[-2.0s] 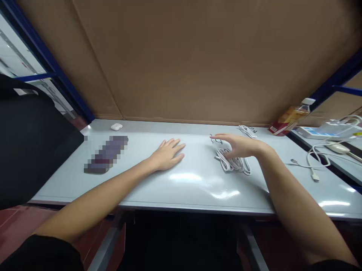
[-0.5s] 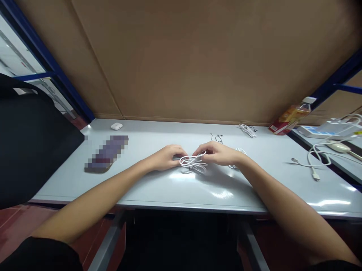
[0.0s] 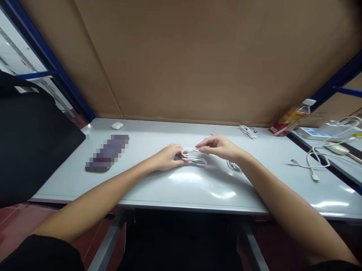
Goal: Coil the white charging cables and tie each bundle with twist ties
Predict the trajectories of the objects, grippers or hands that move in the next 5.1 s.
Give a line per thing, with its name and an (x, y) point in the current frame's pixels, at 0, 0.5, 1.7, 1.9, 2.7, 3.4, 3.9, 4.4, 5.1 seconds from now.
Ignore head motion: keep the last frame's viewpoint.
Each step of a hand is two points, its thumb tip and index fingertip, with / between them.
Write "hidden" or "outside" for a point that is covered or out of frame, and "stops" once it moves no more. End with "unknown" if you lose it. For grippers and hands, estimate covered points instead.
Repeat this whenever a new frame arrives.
white charging cable: (193, 157) (189, 151) (191, 157) (191, 157) (190, 157) (185, 154) (188, 153) (184, 152) (188, 156)
left hand: (190, 164)/(183, 161) (183, 150)/(183, 143) (190, 157)/(189, 150) (190, 156)/(188, 149) (190, 159)/(187, 156) (161, 130)/(160, 125) (171, 138)/(170, 138) (189, 157)/(193, 152) (189, 155)/(193, 154)
right hand: (200, 151)/(196, 149) (203, 149)/(202, 147) (200, 151)/(201, 148) (198, 150)/(202, 150) (195, 160)/(193, 158) (216, 139)/(215, 136) (207, 151)/(208, 149) (188, 151)/(196, 155) (189, 159)/(194, 162)

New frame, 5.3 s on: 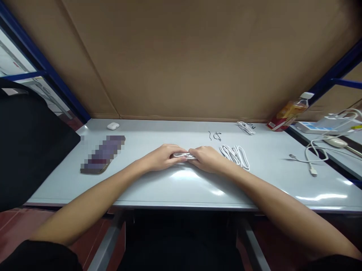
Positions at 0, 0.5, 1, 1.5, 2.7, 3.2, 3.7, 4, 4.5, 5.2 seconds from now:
white charging cable: (183, 155) (190, 155) (187, 152) (187, 152) (192, 150) (187, 143) (183, 138) (185, 141) (190, 150) (191, 141)
black twist tie: (210, 135) (210, 135) (210, 135) (210, 135) (210, 135) (207, 135) (185, 143) (181, 143) (184, 146) (185, 147)
left hand: (188, 160)/(190, 159) (188, 158)/(195, 155) (189, 153)/(196, 153) (186, 152)/(192, 146) (185, 156)/(183, 162) (186, 149)/(187, 154) (184, 144)/(184, 150) (183, 146)/(182, 155) (188, 149)/(185, 156) (186, 142)/(191, 141)
right hand: (187, 159)/(192, 162) (188, 159)/(192, 166) (186, 149)/(196, 163) (186, 150)/(192, 161) (194, 137)/(203, 151) (212, 138)/(212, 144) (187, 144)/(190, 151) (184, 148)/(187, 155) (186, 157)/(182, 145) (187, 150)/(186, 152)

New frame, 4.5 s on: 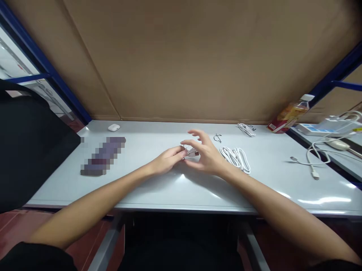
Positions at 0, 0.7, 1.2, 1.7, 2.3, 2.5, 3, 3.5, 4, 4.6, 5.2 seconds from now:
white charging cable: (190, 152) (191, 143) (187, 142) (182, 150) (181, 150) (185, 147) (185, 152) (183, 148) (170, 135) stops
white charging cable: (229, 156) (229, 156) (229, 156) (229, 156) (229, 156) (229, 156) (229, 156) (229, 156) (229, 156) (190, 162) (189, 164)
black twist tie: (184, 148) (185, 149) (186, 142) (185, 146) (184, 150) (185, 148) (185, 152) hidden hidden (171, 135) (171, 135)
left hand: (187, 151)/(185, 158) (185, 144)/(191, 142) (188, 153)/(187, 137) (186, 152)/(185, 145) (179, 150)/(175, 163) (185, 151)/(179, 167) (184, 152)/(175, 163) (185, 158)/(188, 152) (172, 142)/(174, 137) (187, 159)/(189, 156) (185, 158)/(188, 160)
right hand: (186, 158)/(181, 147) (187, 152)/(186, 154) (188, 145)/(186, 150) (184, 154)/(181, 159) (189, 151)/(185, 156) (191, 146)/(188, 152) (192, 151)/(190, 159) (199, 149)/(198, 153) (228, 154)/(221, 142) (194, 155)/(189, 161) (191, 164)/(185, 158)

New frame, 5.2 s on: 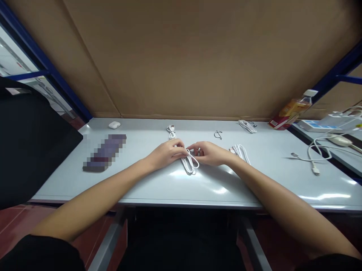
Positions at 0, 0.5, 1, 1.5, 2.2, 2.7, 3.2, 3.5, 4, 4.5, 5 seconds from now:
white charging cable: (189, 160) (187, 157) (189, 151) (186, 156) (186, 159) (182, 152) (185, 148) (182, 153) (183, 150) (187, 152) (184, 153)
left hand: (186, 154)/(188, 157) (184, 148)/(185, 149) (174, 137)/(175, 135) (186, 150)/(189, 143) (187, 156)/(184, 156) (164, 133)/(164, 129) (157, 137)/(159, 131) (176, 147)/(180, 146) (185, 155)/(189, 152) (185, 153)/(187, 154) (182, 157)/(177, 162)
right hand: (192, 160)/(186, 155) (191, 154)/(193, 148) (201, 138)/(197, 133) (191, 152)/(187, 148) (189, 159)/(191, 156) (205, 142)/(201, 136) (212, 144)/(210, 143) (194, 153)/(198, 150) (186, 154)/(186, 147) (185, 155)/(193, 157) (184, 157)/(191, 155)

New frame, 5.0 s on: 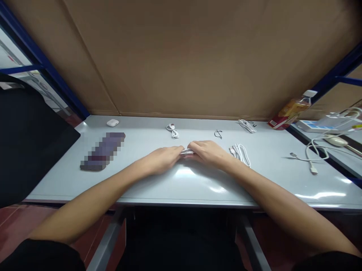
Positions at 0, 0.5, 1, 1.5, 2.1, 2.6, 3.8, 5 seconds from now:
white charging cable: (186, 152) (186, 150) (185, 149) (182, 141) (183, 145) (185, 143) stops
black twist tie: (218, 134) (218, 134) (213, 124) (183, 139) (184, 144) (182, 149) hidden hidden
left hand: (183, 156)/(178, 161) (186, 157)/(179, 158) (188, 154)/(182, 158) (182, 142)/(181, 152) (182, 139)/(183, 156) (182, 140)/(180, 153) (185, 137)/(183, 147) (185, 138)/(189, 144)
right hand: (185, 156)/(191, 154) (220, 138)/(223, 138) (214, 128)/(223, 132) (187, 142)/(188, 147) (185, 147)/(182, 149) (184, 152)/(184, 154) (185, 150)/(194, 143) (183, 151)/(185, 154)

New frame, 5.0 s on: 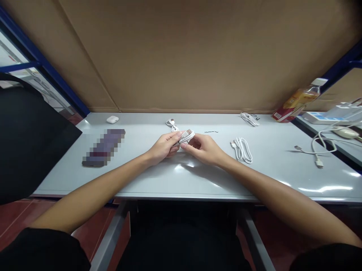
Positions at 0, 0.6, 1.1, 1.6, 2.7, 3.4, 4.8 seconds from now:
white charging cable: (186, 138) (186, 138) (186, 137) (187, 136) (179, 143) (181, 141) (187, 134)
left hand: (183, 132)/(188, 139) (186, 133)/(190, 134) (183, 134)/(188, 135) (186, 136)/(186, 142) (185, 140)/(184, 139) (178, 140)/(180, 148) (187, 141)/(183, 150)
right hand: (181, 146)/(184, 149) (181, 148)/(182, 152) (181, 146)/(182, 150) (186, 142)/(184, 146) (187, 146)/(185, 153) (189, 142)/(187, 149) (190, 139)/(189, 140)

